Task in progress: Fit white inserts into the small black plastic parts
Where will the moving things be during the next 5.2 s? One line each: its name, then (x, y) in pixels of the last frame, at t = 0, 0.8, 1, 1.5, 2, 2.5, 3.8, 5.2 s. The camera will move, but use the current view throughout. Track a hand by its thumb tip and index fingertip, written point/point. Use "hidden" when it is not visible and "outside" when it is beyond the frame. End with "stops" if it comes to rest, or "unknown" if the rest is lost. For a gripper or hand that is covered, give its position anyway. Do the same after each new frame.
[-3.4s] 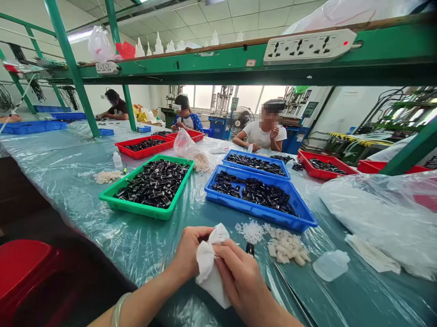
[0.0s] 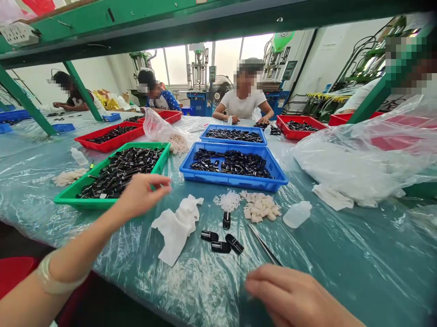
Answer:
small black plastic part: (209, 236) (222, 229) (241, 238) (257, 243) (251, 246) (251, 248) (252, 250) (265, 258)
metal tweezers: (265, 246) hidden hidden hidden (264, 241) (264, 241) (285, 244) (288, 255)
translucent squeeze bottle: (297, 214) (297, 214) (297, 214) (297, 214) (297, 214) (297, 214) (297, 214) (290, 238)
left hand: (169, 188)/(170, 183) (219, 231)/(222, 235) (248, 244)/(253, 248) (265, 228)/(260, 237) (262, 229)/(254, 243) (261, 229)/(257, 244) (263, 231)/(259, 247) (274, 266)/(272, 261)

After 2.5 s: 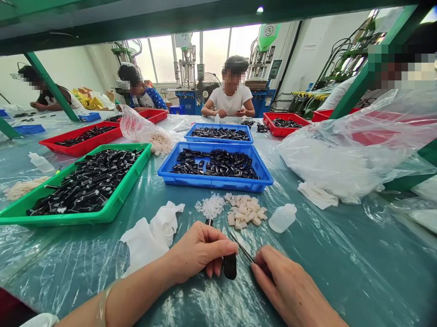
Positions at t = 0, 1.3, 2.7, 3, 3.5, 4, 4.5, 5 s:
small black plastic part: (229, 264) (231, 267) (244, 278) (246, 281) (247, 285) stops
metal tweezers: (245, 253) (266, 260) (267, 279) stops
translucent squeeze bottle: (282, 218) (282, 218) (271, 252) (271, 255) (271, 258) (270, 259) stops
left hand: (239, 243)/(236, 260) (241, 245)/(238, 263) (252, 292)/(251, 282) (254, 295)/(254, 293) (253, 299)/(251, 301) (253, 300)/(251, 301) (251, 298)/(250, 298) (250, 298)/(249, 300)
right hand: (254, 262)/(260, 274) (255, 250)/(252, 252) (287, 244)/(262, 230) (289, 246)/(259, 237) (285, 247)/(260, 240) (286, 249)/(258, 242) stops

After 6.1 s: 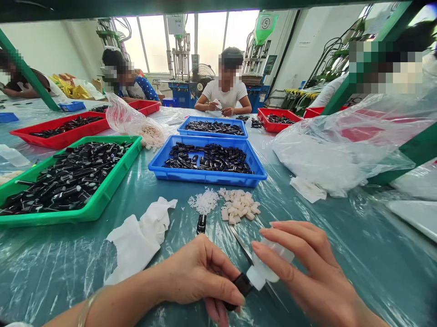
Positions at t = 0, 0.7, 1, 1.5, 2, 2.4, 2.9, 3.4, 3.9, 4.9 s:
small black plastic part: (241, 287) (243, 290) (244, 290) (244, 289) (244, 290) (243, 290) (243, 289) (234, 258) (216, 224) (192, 196)
translucent squeeze bottle: (268, 263) (267, 261) (267, 261) (269, 262) (267, 260) (269, 263) (267, 260) (269, 232) (278, 217) (277, 215)
left hand: (245, 300)/(247, 302) (249, 304)/(248, 306) (248, 303)/(248, 309) (246, 303)/(248, 306) (249, 307)/(249, 306) (247, 307)/(248, 306) (248, 307)/(248, 302) (245, 278)/(243, 268) (227, 236)/(225, 226) (200, 202)/(197, 193)
right hand: (281, 257)/(255, 249) (279, 255)/(256, 247) (278, 252)/(256, 246) (278, 251)/(256, 247) (279, 245)/(255, 244) (277, 249)/(255, 249) (279, 246)/(255, 246) (270, 233)/(262, 217) (264, 220)/(269, 215) (256, 240)/(245, 223)

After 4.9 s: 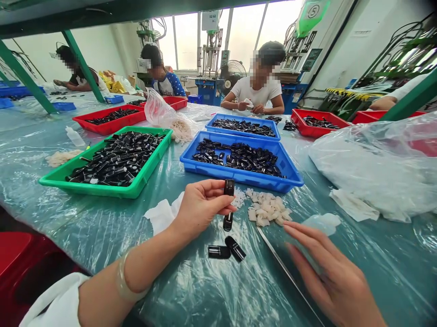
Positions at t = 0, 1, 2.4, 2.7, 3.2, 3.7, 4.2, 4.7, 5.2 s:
small black plastic part: (229, 190) (247, 223) (260, 240) (261, 241) (264, 245) (265, 255) (270, 266) stops
small off-white insert: hidden hidden hidden hidden hidden (287, 247) (291, 265) (283, 265) (276, 262)
left hand: (238, 197)/(233, 187) (256, 227)/(256, 222) (269, 254)/(265, 244) (273, 256)/(266, 247) (280, 260)/(269, 252) (276, 269)/(271, 258) (280, 279)/(278, 269) (279, 285)/(278, 279) (276, 283)/(276, 280)
right hand: (294, 246)/(284, 226) (274, 241)/(262, 223) (282, 238)/(277, 244) (284, 238)/(281, 248) (294, 244)/(281, 240) (289, 254)/(287, 253) (297, 276)/(297, 273) (291, 276)/(282, 266) (282, 273)/(270, 264)

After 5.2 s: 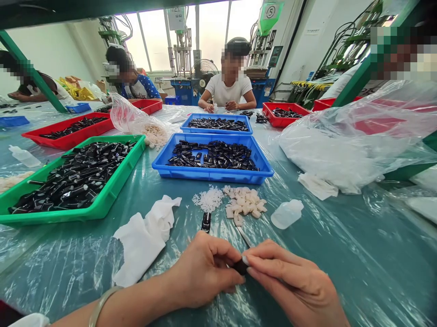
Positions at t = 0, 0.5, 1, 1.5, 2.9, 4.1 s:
small black plastic part: (240, 267) (240, 268) (214, 218) (211, 217) (241, 255) (238, 253)
left hand: (247, 282)/(248, 278) (246, 283)/(248, 283) (226, 226)/(221, 224) (216, 211)/(216, 219) (251, 263)/(242, 260) (245, 261)/(244, 264)
right hand: (252, 270)/(238, 265) (248, 266)/(236, 273) (241, 231)/(230, 230) (212, 203)/(215, 198) (250, 251)/(242, 243) (246, 253)/(235, 245)

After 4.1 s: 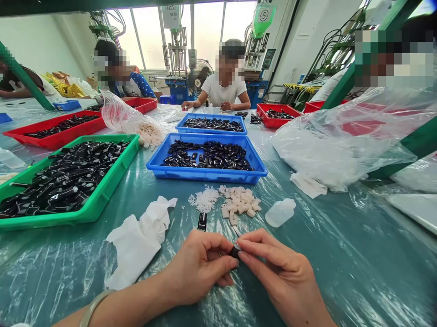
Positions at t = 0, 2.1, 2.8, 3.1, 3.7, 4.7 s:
small black plastic part: hidden (207, 252) (235, 249) (243, 262) (235, 249) (236, 258)
metal tweezers: (237, 232) (237, 232) hidden hidden (260, 263) (310, 221)
left hand: (240, 260)/(239, 263) (102, 152)/(102, 149) (228, 254)/(232, 251) (243, 282)/(251, 270) (242, 258)/(236, 261) (242, 261)/(242, 257)
right hand: (241, 252)/(231, 244) (219, 263)/(205, 258) (244, 238)/(237, 238) (243, 240)/(241, 250) (254, 245)/(260, 250) (277, 231)/(271, 222)

